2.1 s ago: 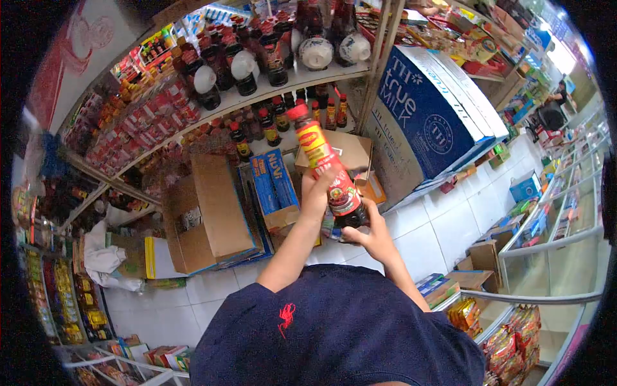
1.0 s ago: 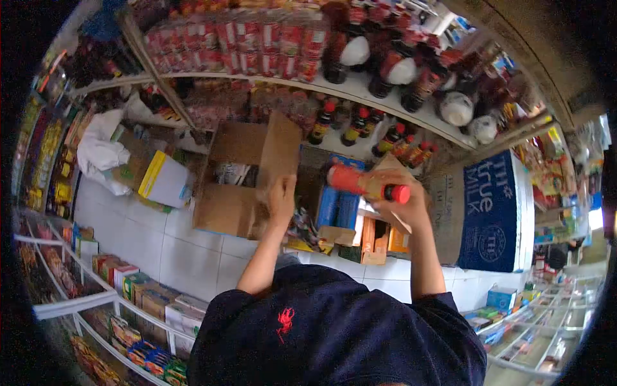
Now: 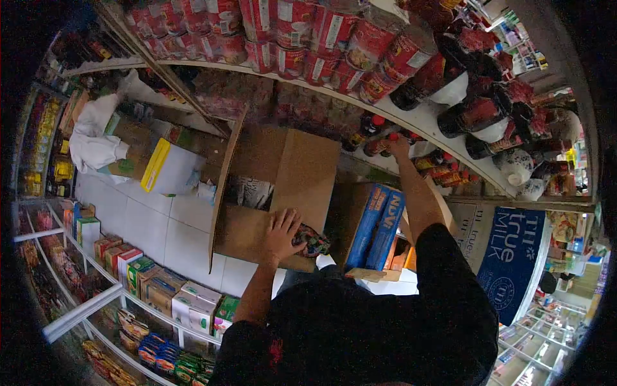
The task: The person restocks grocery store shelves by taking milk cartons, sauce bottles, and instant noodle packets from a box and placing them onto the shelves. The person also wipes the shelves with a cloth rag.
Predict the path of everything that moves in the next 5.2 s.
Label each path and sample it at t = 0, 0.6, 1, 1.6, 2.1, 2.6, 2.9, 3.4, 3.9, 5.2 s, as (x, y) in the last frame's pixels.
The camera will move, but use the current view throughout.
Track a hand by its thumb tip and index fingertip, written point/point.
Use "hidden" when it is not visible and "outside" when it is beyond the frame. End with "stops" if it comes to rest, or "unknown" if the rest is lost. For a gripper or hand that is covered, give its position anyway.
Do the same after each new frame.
multicolored checkered cloth rag: (309, 240) (310, 241) (330, 243) (437, 362) (462, 368) (511, 337) (493, 321) (505, 325) (511, 325) (509, 334)
left hand: (304, 242)/(300, 217) (303, 240)/(297, 221) (328, 239)/(325, 231) (445, 364)/(444, 358) (460, 365)/(468, 358) (497, 324)/(502, 317) (512, 328)/(518, 323) (512, 325)/(515, 316) stops
right hand: (385, 139)/(393, 132) (380, 188)/(382, 182) (423, 281)/(427, 275) (428, 365)/(439, 355) (467, 374)/(472, 370) (510, 336)/(515, 339) (493, 320)/(499, 320) (503, 323)/(511, 325) (508, 326)/(515, 326) (509, 332)/(515, 334)

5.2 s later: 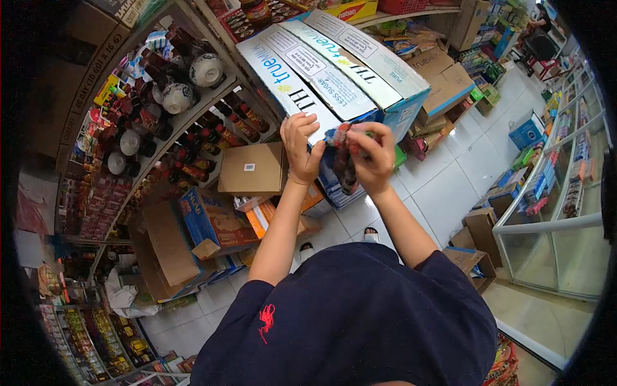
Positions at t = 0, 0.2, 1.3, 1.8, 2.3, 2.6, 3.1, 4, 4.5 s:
multicolored checkered cloth rag: (344, 150) (340, 166) (331, 193) (292, 162) (308, 154) (284, 107) (266, 105) (252, 66) (317, 186)
left hand: (323, 142)/(317, 127) (307, 139)/(317, 126) (303, 137)/(307, 120) (306, 159)/(275, 146) (298, 144)/(294, 134) (289, 113)/(263, 98) (269, 106)/(253, 100) (255, 68)/(245, 67) (303, 161)/(303, 155)
right hand: (355, 146)/(356, 132) (341, 164)/(338, 156) (332, 195)/(326, 189) (296, 151)/(297, 139) (292, 113)/(295, 108) (307, 118)/(306, 121) (308, 114)/(307, 120) (306, 118)/(305, 123) (310, 148)/(317, 148)

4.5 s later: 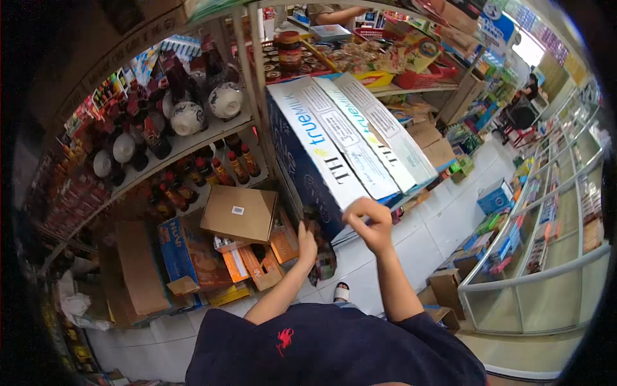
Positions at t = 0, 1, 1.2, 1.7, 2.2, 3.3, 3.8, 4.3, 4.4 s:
multicolored checkered cloth rag: (319, 246) (362, 240) (365, 222) (390, 209) (474, 168) (380, 133) (354, 84) (356, 108) (360, 101)
left hand: (311, 221)/(308, 214) (366, 250)/(339, 229) (366, 236)/(342, 212) (396, 224)/(370, 204) (480, 181)/(470, 166) (421, 159)/(410, 155) (434, 165)/(425, 156) (475, 192)/(476, 181) (473, 189)/(474, 179)
right hand: (353, 222)/(356, 223) (467, 293)/(460, 294) (475, 285)/(466, 287) (494, 227)/(487, 233) (504, 191)/(491, 171) (386, 144)/(378, 135) (357, 94)/(352, 87) (359, 115)/(354, 109) (363, 107)/(358, 100)

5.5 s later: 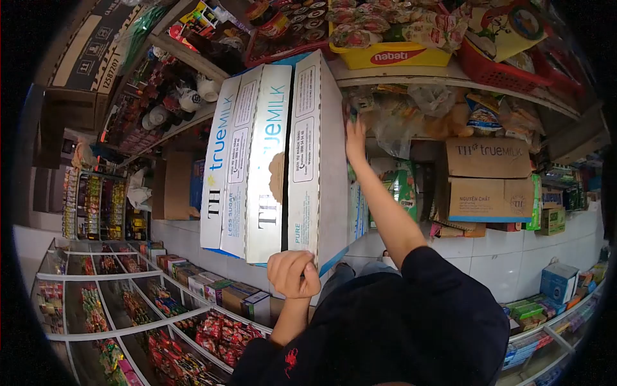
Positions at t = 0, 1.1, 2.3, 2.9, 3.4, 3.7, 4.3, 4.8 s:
multicolored checkered cloth rag: (351, 111) (342, 250) (302, 268) (297, 269) (314, 271) (279, 269) (291, 147) (296, 70)
left hand: (308, 261)/(308, 254) (298, 352)/(301, 347) (225, 285)/(227, 279) (241, 268)/(249, 257) unknown
right hand: (346, 123)/(354, 113) (332, 267)/(346, 248) (311, 274)/(305, 271) (306, 279)/(301, 274) (322, 279)/(317, 276) (291, 281)/(283, 274) (295, 148)/(289, 141) (301, 65)/(291, 57)

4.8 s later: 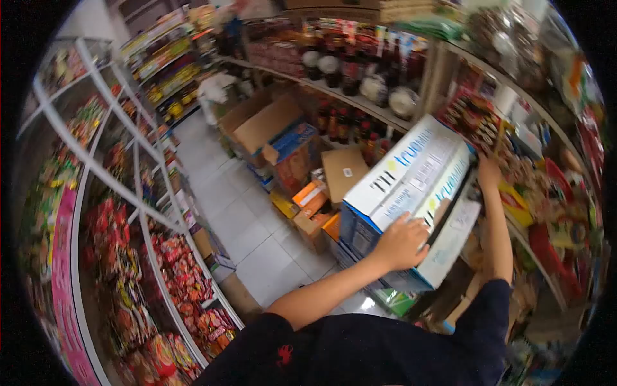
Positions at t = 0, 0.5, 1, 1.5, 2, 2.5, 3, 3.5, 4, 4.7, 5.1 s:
multicolored checkered cloth rag: (477, 162) (435, 265) (292, 169) (216, 150) (176, 137) (130, 145) (131, 177) (129, 147) (127, 152) (127, 170) (130, 196)
left hand: (425, 247)/(426, 234) (394, 271)/(403, 255) (211, 234)/(210, 228) (184, 220)/(184, 219) (167, 167)/(168, 167) (145, 183)/(134, 188) (143, 184)/(134, 186) (139, 183)/(131, 190) (137, 186)/(132, 192) (137, 185)/(132, 190) (144, 192)/(138, 198)
right hand: (483, 163)/(481, 153) (444, 258)/(446, 258) (299, 183)/(302, 172) (225, 152)/(220, 147) (183, 134)/(180, 132) (134, 142)/(130, 142) (133, 176)/(132, 178) (129, 151)/(128, 149) (132, 154)/(130, 154) (134, 171)/(129, 174) (139, 192)/(134, 199)

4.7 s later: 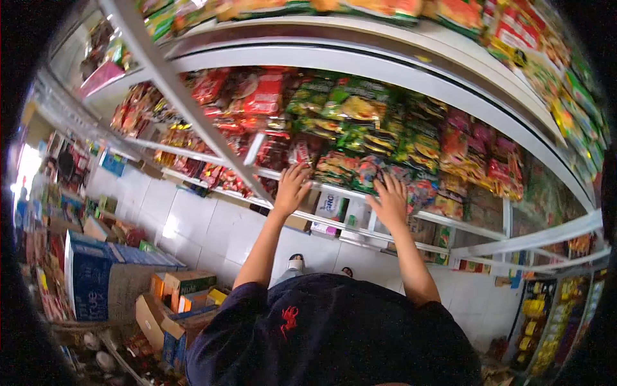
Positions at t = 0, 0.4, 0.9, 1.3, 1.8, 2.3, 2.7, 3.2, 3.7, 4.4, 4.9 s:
multicolored checkered cloth rag: (395, 181) (289, 160) (268, 149) (357, 176) (495, 220) (431, 199) (454, 200) (432, 201) (488, 220) (472, 215) (419, 195)
left hand: (309, 185)/(306, 168) (272, 193)/(258, 174) (266, 194)/(255, 175) (317, 188)/(315, 171) (331, 188)/(328, 169) (329, 191)/(327, 173) (328, 190)/(325, 173) (418, 205)/(417, 180) (483, 224)/(483, 205) (467, 220)/(470, 203) (417, 199)/(417, 182)
right hand: (371, 196)/(378, 181) (276, 182)/(278, 164) (257, 162)/(256, 154) (353, 188)/(356, 181) (488, 217)/(491, 215) (413, 206)/(415, 198) (442, 196)/(448, 196) (447, 222)/(452, 209) (480, 246)/(491, 229) (478, 245)/(491, 227) (480, 239)/(494, 223)

